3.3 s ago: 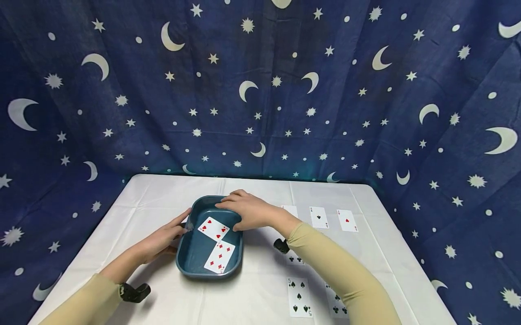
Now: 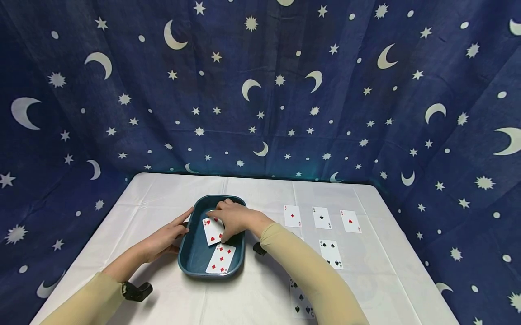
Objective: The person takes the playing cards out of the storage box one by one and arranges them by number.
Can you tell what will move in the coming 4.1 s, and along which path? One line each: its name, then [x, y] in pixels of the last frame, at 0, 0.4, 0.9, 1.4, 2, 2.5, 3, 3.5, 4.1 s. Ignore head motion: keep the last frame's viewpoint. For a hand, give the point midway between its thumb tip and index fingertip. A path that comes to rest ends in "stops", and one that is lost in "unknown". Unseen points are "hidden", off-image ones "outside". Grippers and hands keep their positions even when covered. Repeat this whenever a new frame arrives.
four of hearts card: [214, 230] [215, 226] [226, 219] [251, 215] [291, 220] [319, 227] [347, 233] [363, 253] [363, 257]
right hand: [213, 229] [215, 226] [225, 220] [252, 215] [293, 220] [320, 228] [350, 234] [365, 257] [367, 259]

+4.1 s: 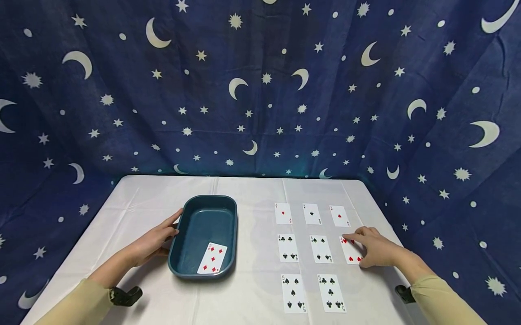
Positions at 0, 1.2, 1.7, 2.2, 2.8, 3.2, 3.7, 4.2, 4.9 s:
five of diamonds card: [212, 258] [212, 258] [212, 258] [212, 259] [208, 253] [208, 245] stops
right hand: [355, 252] [304, 223] [245, 225] [216, 251] [212, 257] [214, 247] [209, 241] [209, 247] [210, 248]

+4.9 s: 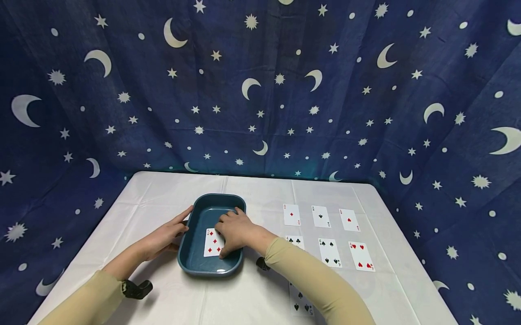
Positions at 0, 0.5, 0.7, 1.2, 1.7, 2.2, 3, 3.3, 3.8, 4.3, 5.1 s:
five of diamonds card: [215, 242] [213, 239] [217, 234] [234, 221] [270, 221] [307, 232] [361, 268] [369, 284] [375, 295] stops
right hand: [219, 246] [215, 241] [218, 233] [236, 221] [273, 221] [310, 232] [366, 270] [374, 286] [379, 298] stops

